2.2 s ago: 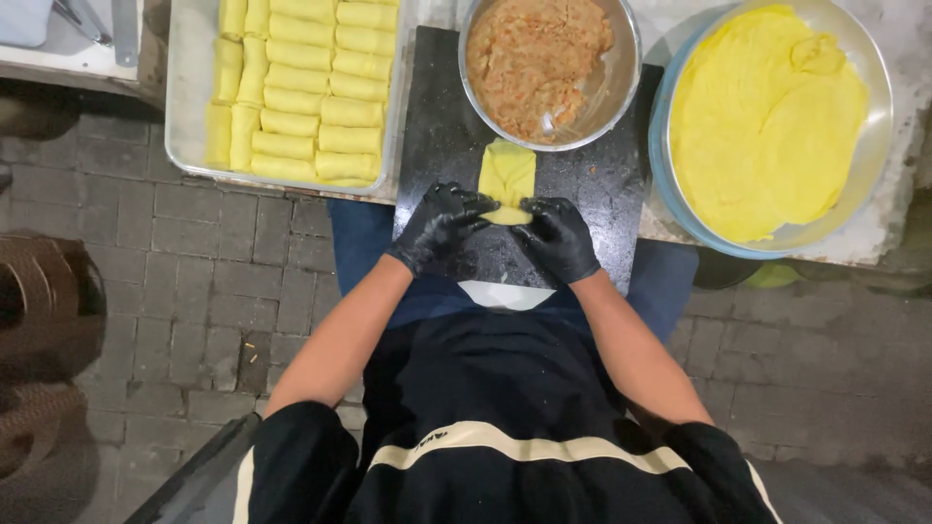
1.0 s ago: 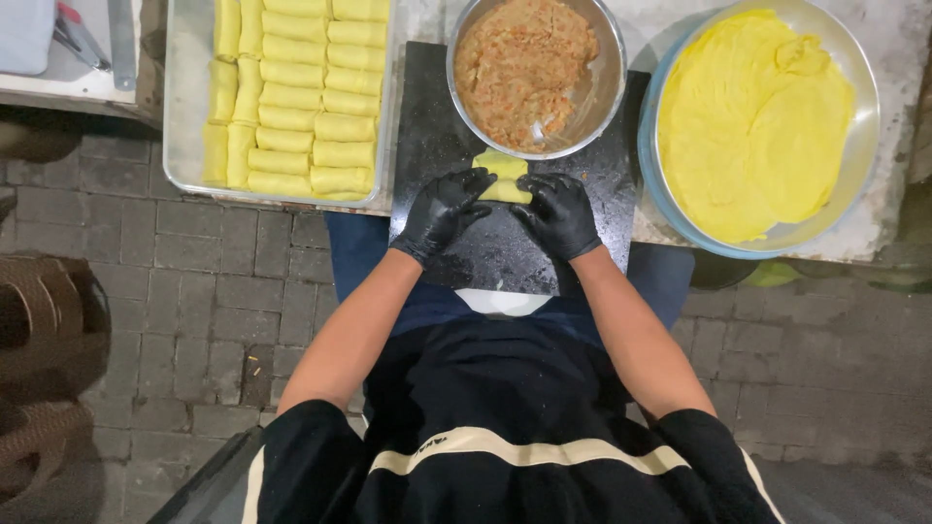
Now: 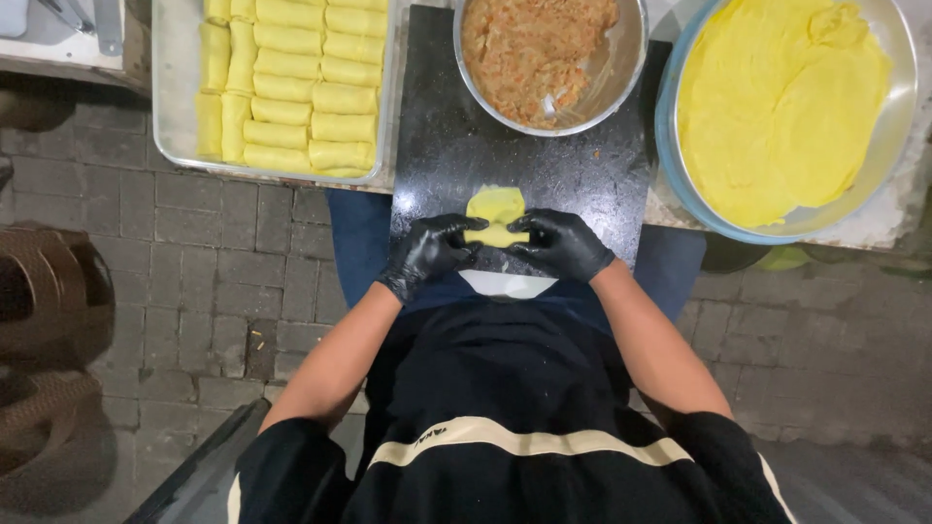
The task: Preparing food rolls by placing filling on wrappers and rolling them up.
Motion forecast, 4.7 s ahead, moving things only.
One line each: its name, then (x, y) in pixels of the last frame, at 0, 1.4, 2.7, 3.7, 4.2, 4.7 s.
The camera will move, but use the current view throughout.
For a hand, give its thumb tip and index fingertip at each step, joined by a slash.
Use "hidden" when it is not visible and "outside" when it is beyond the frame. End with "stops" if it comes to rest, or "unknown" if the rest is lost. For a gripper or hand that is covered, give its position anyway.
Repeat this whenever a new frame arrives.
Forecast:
yellow wrapper rolled around filling: (497, 221) (493, 223) (493, 213) (483, 202) (496, 193) (435, 226)
left hand: (482, 243)/(483, 220) (482, 250)/(485, 235) (485, 234)/(484, 201) (491, 213)/(489, 186) (497, 200)/(495, 171) (468, 228)/(463, 197)
right hand: (508, 251)/(514, 226) (525, 205)/(527, 188) (501, 237)/(507, 216) (493, 220)/(494, 209) (486, 207)/(492, 174) (495, 230)/(492, 169)

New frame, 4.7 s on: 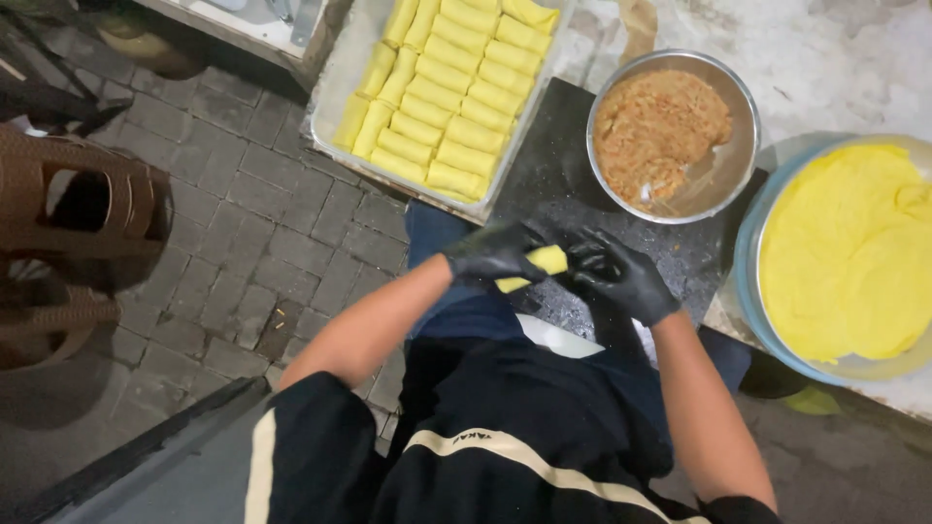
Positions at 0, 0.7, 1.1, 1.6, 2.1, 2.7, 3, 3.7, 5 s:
yellow wrapper rolled around filling: (536, 266) (493, 90) (499, 107) (495, 109) stops
thin round yellow wrapper: hidden hidden hidden hidden hidden (880, 293) (880, 293) (891, 284) (930, 308)
left hand: (554, 276)/(552, 248) (495, 105)/(492, 79) (488, 129)/(507, 104) (503, 123)/(511, 109) (533, 144)/(541, 114) (614, 306)/(638, 280) (614, 303)/(637, 284) (608, 294)/(627, 273) (607, 294)/(627, 274)
right hand: (573, 285)/(587, 232) (615, 272)/(611, 250) (609, 270)/(610, 248) (610, 267)/(611, 246) (682, 284)/(687, 276) outside (930, 251)/outside outside outside

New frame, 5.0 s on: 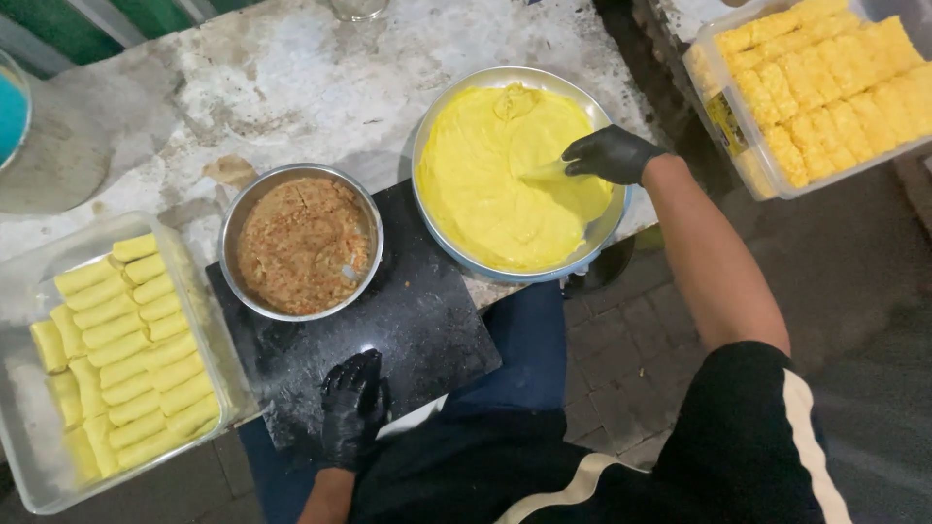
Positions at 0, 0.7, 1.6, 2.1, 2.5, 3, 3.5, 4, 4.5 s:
thin round yellow wrapper: (561, 186) (501, 292) (346, 378) (350, 367) (354, 358) (345, 365) stops
left hand: (381, 383)/(378, 356) (377, 336)/(388, 307) (327, 343)/(315, 332) (319, 342)/(301, 338) (365, 418)/(357, 385) (355, 428)/(350, 400) (341, 412)/(323, 381) (340, 401)/(313, 371) (338, 401)/(308, 373)
right hand: (565, 167)/(561, 162) (517, 267)/(512, 234) (378, 373)/(381, 346) (421, 350)/(419, 322) (411, 372)/(406, 358) (382, 447)/(366, 436) (357, 263)/(333, 245) (347, 261)/(327, 244) (329, 286)/(322, 274)

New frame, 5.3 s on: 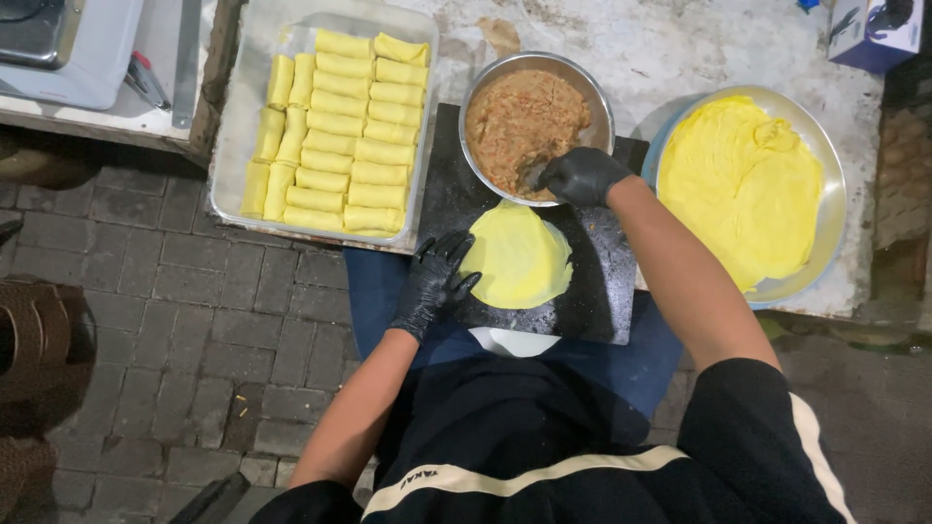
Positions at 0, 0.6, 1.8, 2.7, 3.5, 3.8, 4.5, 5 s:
portion of orange-brown filling: hidden (555, 187) (513, 257) (511, 274) (513, 285) (514, 288) (508, 281) (508, 280)
left hand: (480, 276)/(474, 238) (481, 275)/(474, 239) (475, 270)/(475, 247) (504, 287)/(502, 274) (502, 298)/(515, 273) (498, 296)/(505, 278) (490, 288)/(498, 275) (491, 302)/(482, 289)
right hand: (548, 186)/(543, 183) (555, 180)/(543, 186) (527, 256)/(516, 236) (509, 288)/(515, 269) (512, 294)/(521, 276) (514, 298)/(520, 282) (529, 292)/(528, 279) (542, 292)/(534, 268)

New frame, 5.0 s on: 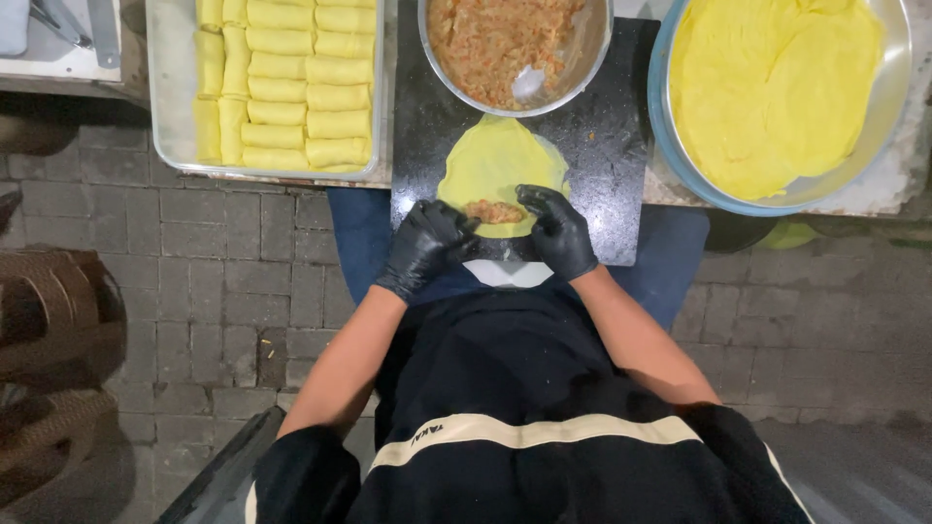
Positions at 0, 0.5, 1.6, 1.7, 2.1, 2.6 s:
left hand: (478, 236)/(468, 223) (476, 231)/(460, 223) (482, 247)/(472, 235) (484, 244)/(479, 231) (489, 253)/(470, 246) (489, 243)/(478, 238)
right hand: (533, 221)/(522, 196) (527, 213)/(530, 190) (512, 256)/(516, 240) (510, 253)/(516, 243) (509, 246)/(511, 232) (504, 242)/(511, 238)

